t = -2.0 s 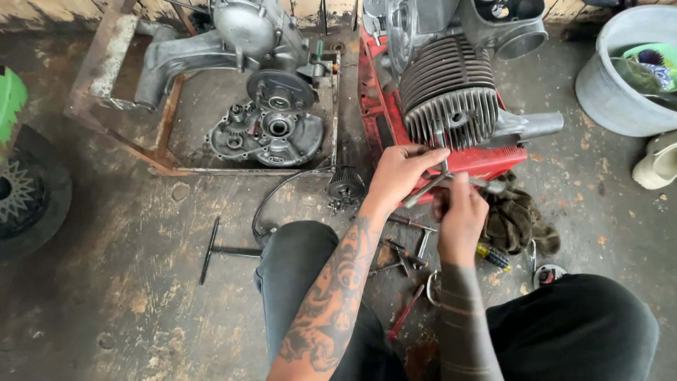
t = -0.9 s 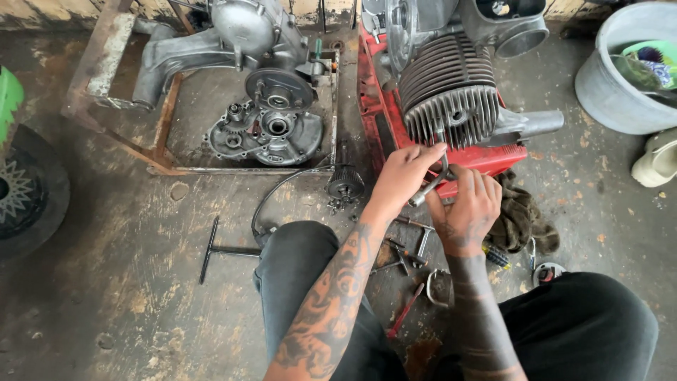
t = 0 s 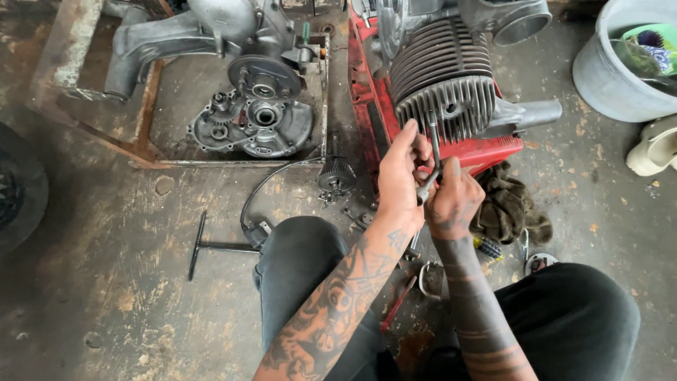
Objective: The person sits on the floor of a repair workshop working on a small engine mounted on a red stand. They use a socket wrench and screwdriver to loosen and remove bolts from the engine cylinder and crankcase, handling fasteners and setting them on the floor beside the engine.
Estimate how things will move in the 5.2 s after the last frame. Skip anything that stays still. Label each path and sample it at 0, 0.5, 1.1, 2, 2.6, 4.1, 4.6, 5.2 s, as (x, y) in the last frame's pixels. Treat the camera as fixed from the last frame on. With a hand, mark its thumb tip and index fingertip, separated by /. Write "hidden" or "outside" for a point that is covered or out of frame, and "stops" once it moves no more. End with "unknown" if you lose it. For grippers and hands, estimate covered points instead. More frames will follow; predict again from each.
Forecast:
Y-shaped socket wrench: (436, 169) (432, 171) (443, 171) (492, 211) (494, 209) (486, 193) (477, 190) (472, 200)
left hand: (412, 124)/(424, 153) (415, 117)/(430, 146) (415, 129)/(400, 130) (459, 154)/(439, 118) (475, 152)/(465, 97) (462, 165)/(447, 122) (451, 180)/(425, 135) (444, 173)/(425, 135)
right hand: (419, 174)/(442, 175) (418, 169)/(432, 174) (433, 171)/(434, 180) (488, 202)/(481, 212) (489, 202)/(485, 207) (492, 188)/(474, 194) (472, 185)/(468, 188) (465, 193)/(467, 197)

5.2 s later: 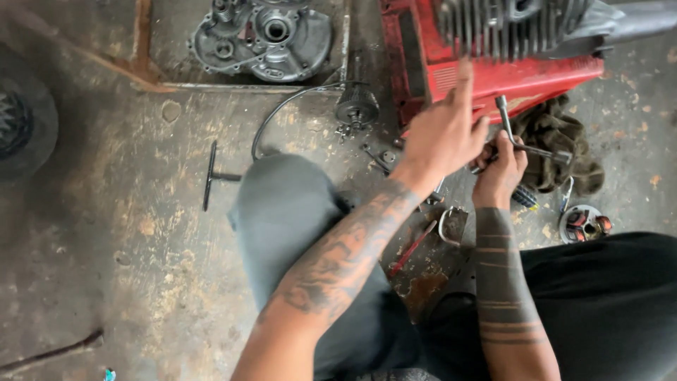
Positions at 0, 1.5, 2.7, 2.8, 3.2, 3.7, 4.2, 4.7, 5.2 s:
Y-shaped socket wrench: (513, 144) (508, 154) (471, 112) (470, 106) (472, 94) (478, 98) (475, 103) (471, 101) (540, 145)
left hand: (482, 111)/(462, 57) (485, 108)/(449, 55) (468, 89)/(465, 81) (463, 88)/(461, 82) (479, 99)/(479, 79) (507, 129)/(472, 82) (500, 133)/(458, 91) (509, 133)/(458, 93) (583, 216)/(543, 120)
right hand: (505, 135)/(507, 140) (501, 148)/(502, 144) (454, 104)/(456, 98) (458, 100)/(461, 91) (460, 98)/(477, 80) (471, 77)/(471, 80) (473, 72)/(466, 86) (463, 75)/(457, 86) (524, 129)/(525, 130)

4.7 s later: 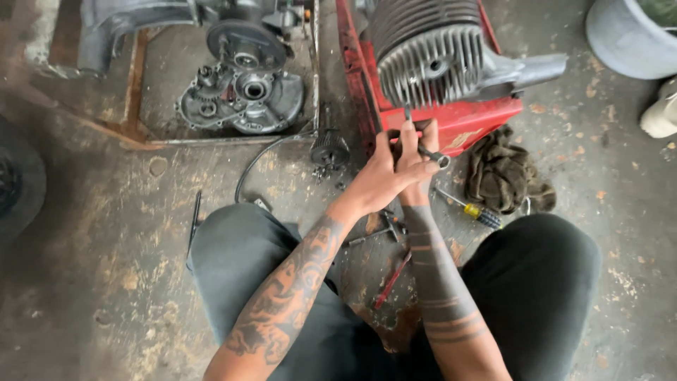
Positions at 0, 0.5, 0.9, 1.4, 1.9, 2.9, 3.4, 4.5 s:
Y-shaped socket wrench: (415, 143) (467, 175) (485, 134) (484, 124) (485, 127) (481, 130) (481, 129) (467, 140)
left hand: (440, 167)/(404, 137) (491, 226)/(467, 155) (484, 177)/(481, 121) (486, 162)/(478, 109) (514, 155)/(475, 118) (508, 154)/(458, 129) (515, 144)/(450, 131) (512, 171)/(464, 127)
right hand: (408, 123)/(405, 131) (457, 164)/(458, 164) (476, 122)/(480, 126) (473, 109)/(478, 111) (475, 100)/(475, 104) (466, 102)/(461, 109) (472, 102)/(463, 111) (459, 124)/(456, 125)

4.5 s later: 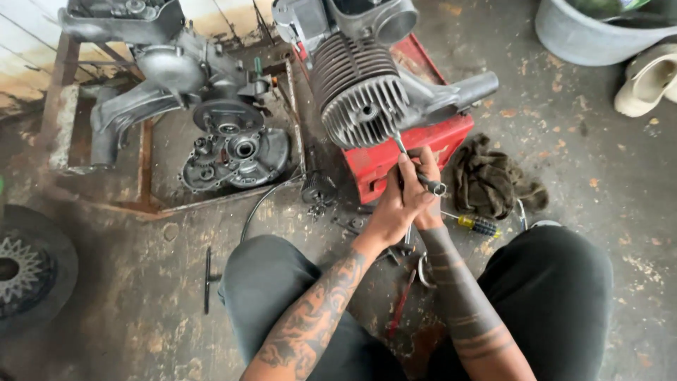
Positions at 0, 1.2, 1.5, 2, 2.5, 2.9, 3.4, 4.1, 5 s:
Y-shaped socket wrench: (413, 169) (413, 166) (412, 167) (409, 192) (364, 185) (358, 180) (367, 177) (371, 183) (404, 210)
left hand: (441, 194)/(405, 160) (429, 187)/(410, 166) (430, 190)/(405, 163) (444, 236)/(414, 180) (374, 205)/(367, 171) (366, 206)/(363, 170) (380, 195)/(368, 175) (387, 207)/(363, 189) (387, 236)/(363, 202)
right hand: (408, 156)/(407, 156) (409, 148)/(410, 150) (408, 151)/(409, 153) (401, 177)/(401, 179) (365, 168)/(369, 165) (357, 159)/(358, 163) (362, 156)/(362, 160) (366, 156)/(364, 160) (390, 205)/(393, 201)

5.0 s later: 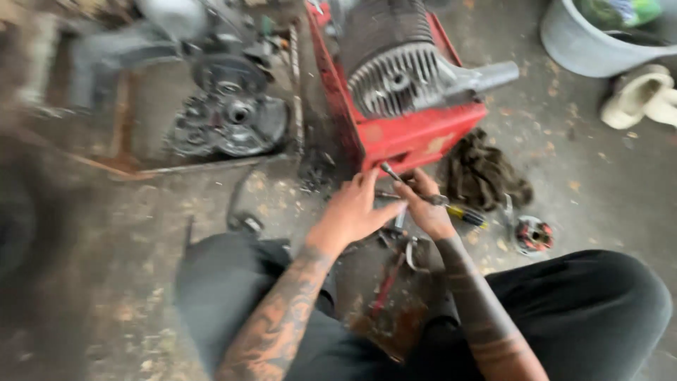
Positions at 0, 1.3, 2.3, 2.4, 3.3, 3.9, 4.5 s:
Y-shaped socket wrench: (410, 189) (453, 244) stops
curved metal band tool: (419, 255) (412, 261) (420, 240) (417, 238) (426, 250) (431, 258) (431, 258)
left hand: (401, 209)/(375, 175) (351, 238)/(337, 217) (346, 240)/(333, 220) (346, 240)/(332, 221) (343, 242)/(333, 224) (310, 261)/(294, 251) (315, 235)/(303, 231)
right hand: (397, 184)/(398, 181) (416, 259)/(429, 248) (424, 246)/(430, 238) (423, 247)/(428, 239) (405, 249)/(407, 226) (396, 250)/(397, 236) (398, 252)/(395, 241)

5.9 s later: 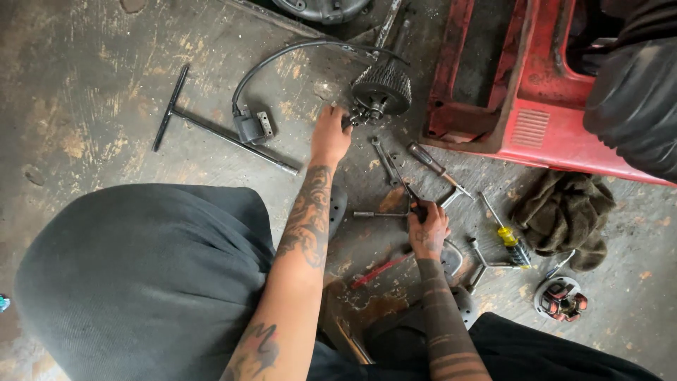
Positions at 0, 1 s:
left hand: (350, 129)/(345, 118) (303, 133)/(284, 121)

